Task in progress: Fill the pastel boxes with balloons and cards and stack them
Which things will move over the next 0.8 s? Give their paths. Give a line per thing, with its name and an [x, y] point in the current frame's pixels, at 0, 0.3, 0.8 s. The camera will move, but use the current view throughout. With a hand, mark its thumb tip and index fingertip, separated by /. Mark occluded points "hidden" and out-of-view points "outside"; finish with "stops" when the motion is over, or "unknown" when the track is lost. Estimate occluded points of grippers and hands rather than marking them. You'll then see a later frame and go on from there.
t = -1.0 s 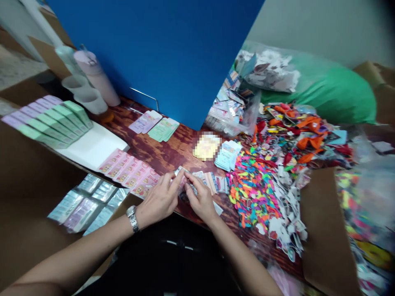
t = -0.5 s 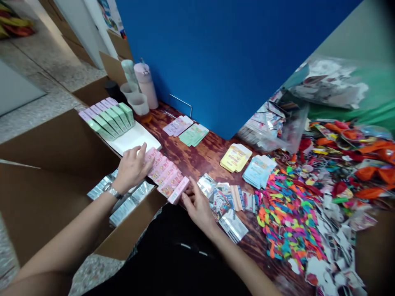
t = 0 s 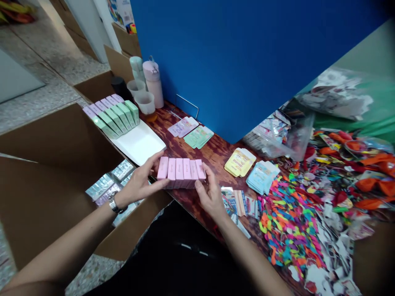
row of pink boxes: [179, 172] [184, 174] [132, 134]
pink box: [201, 171] [203, 171] [148, 126]
left hand: [166, 179]/[163, 153] [177, 188]/[183, 171] [135, 149]/[128, 133]
right hand: [196, 182]/[201, 164] [194, 181]/[194, 165] [145, 137]/[145, 117]

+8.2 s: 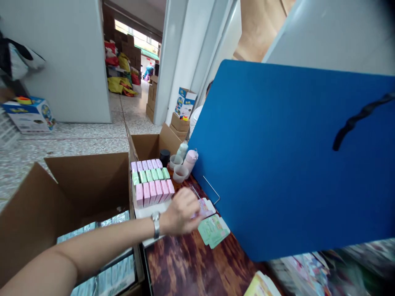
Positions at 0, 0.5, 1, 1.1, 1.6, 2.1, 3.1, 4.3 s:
left hand: [201, 213]/[195, 215] [197, 278]/[182, 284] [200, 283]/[201, 279] [199, 289]/[195, 293] [200, 294]/[192, 295] outside outside outside

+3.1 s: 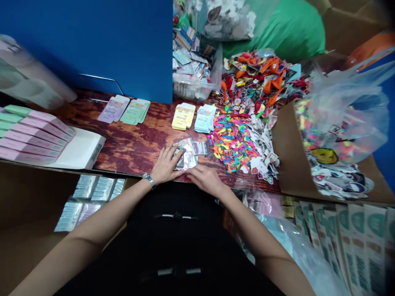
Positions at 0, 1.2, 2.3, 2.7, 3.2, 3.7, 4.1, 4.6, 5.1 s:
left hand: [185, 171]/[183, 151] [181, 138]/[180, 126] [191, 126]/[192, 115] [206, 127]/[204, 118] [202, 126]/[200, 118] [188, 120]/[175, 105] [188, 120]/[175, 105] [186, 121]/[173, 105] [184, 121]/[173, 102]
right hand: [189, 173]/[185, 169] [189, 125]/[186, 117] [209, 116]/[210, 107] [215, 124]/[213, 121] [210, 123]/[208, 120] [212, 119]/[210, 115] [216, 112]/[213, 107] [213, 113]/[212, 113] [195, 117]/[193, 111]

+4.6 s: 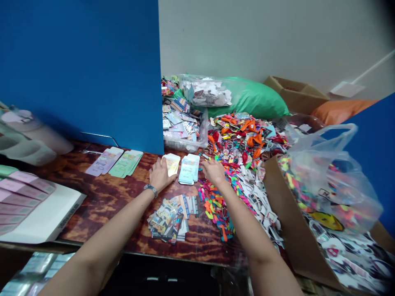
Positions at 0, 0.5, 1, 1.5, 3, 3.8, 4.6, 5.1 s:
yellow box: [171, 164] [171, 165] [166, 179] [165, 193] [136, 194] [157, 199] [167, 200] [170, 202]
dark printed card: hidden hidden hidden hidden [164, 208] [171, 192] hidden hidden
left hand: [176, 173]/[164, 157] [173, 174]/[164, 156] [171, 189]/[160, 168] [166, 200]/[166, 182] [155, 205]/[145, 178] [162, 209]/[157, 188] [172, 211]/[166, 187] [175, 213]/[170, 189]
right hand: [202, 166]/[202, 165] [184, 172]/[182, 165] [172, 181]/[171, 181] [167, 197]/[163, 186] [156, 214]/[160, 193] [186, 189]/[183, 182] [252, 202]/[255, 192] [256, 196]/[259, 201]

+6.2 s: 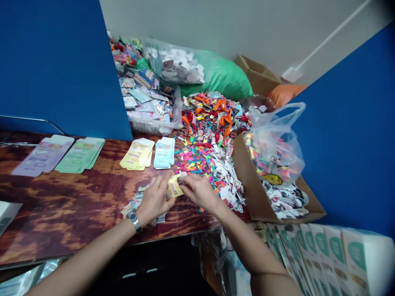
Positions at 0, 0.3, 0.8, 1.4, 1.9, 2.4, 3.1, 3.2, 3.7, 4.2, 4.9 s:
yellow box: [175, 186] [175, 184] [173, 177] [175, 177] [170, 174] [161, 179] [150, 196] [149, 197] [145, 194] [142, 193] [116, 201]
pink balloon: hidden hidden [179, 177] [181, 178] [176, 174] [171, 178] [162, 185] [162, 186] hidden hidden hidden
left hand: [173, 193]/[174, 171] [172, 192]/[175, 171] [170, 187]/[168, 166] [170, 189]/[173, 165] [170, 184]/[164, 164] [168, 186]/[158, 164] [160, 201]/[150, 177] [158, 201]/[149, 177] [155, 200]/[142, 172] [153, 200]/[137, 171] [125, 210]/[107, 177]
right hand: [182, 185]/[180, 184] [182, 180]/[182, 180] [198, 141]/[195, 139] [201, 131]/[202, 130] [201, 131]/[201, 132] [173, 174]/[167, 168] [166, 187]/[157, 182] [166, 184]/[159, 177] [156, 185]/[152, 180] [157, 197]/[147, 182] [145, 206]/[145, 181]

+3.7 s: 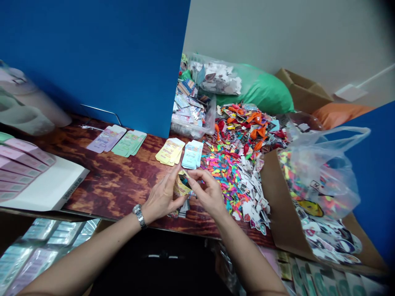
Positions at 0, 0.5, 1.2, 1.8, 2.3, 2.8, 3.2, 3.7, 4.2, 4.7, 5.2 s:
yellow box: [183, 184] [181, 183] [159, 184] [87, 185] [77, 191] stops
yellow box: hidden hidden [169, 151] [169, 151] [169, 152] [173, 167] [176, 178] [174, 180] [175, 182] [175, 184] [172, 188]
left hand: [184, 193]/[179, 166] [182, 193]/[176, 164] [159, 195]/[153, 164] [108, 183]/[84, 161] [168, 181]/[164, 161] [176, 174]/[167, 159] [176, 187]/[176, 169] [176, 188]/[172, 161] [175, 190]/[173, 162] [172, 192]/[173, 166] [168, 198]/[170, 170]
right hand: [190, 179]/[187, 175] [189, 190]/[186, 174] [177, 196]/[183, 173] [179, 175]/[178, 160] [169, 155]/[172, 139] [179, 169]/[179, 157] [188, 177]/[185, 162] [180, 180]/[171, 174] [183, 182]/[189, 163] [180, 187]/[176, 173] [179, 189]/[175, 176]

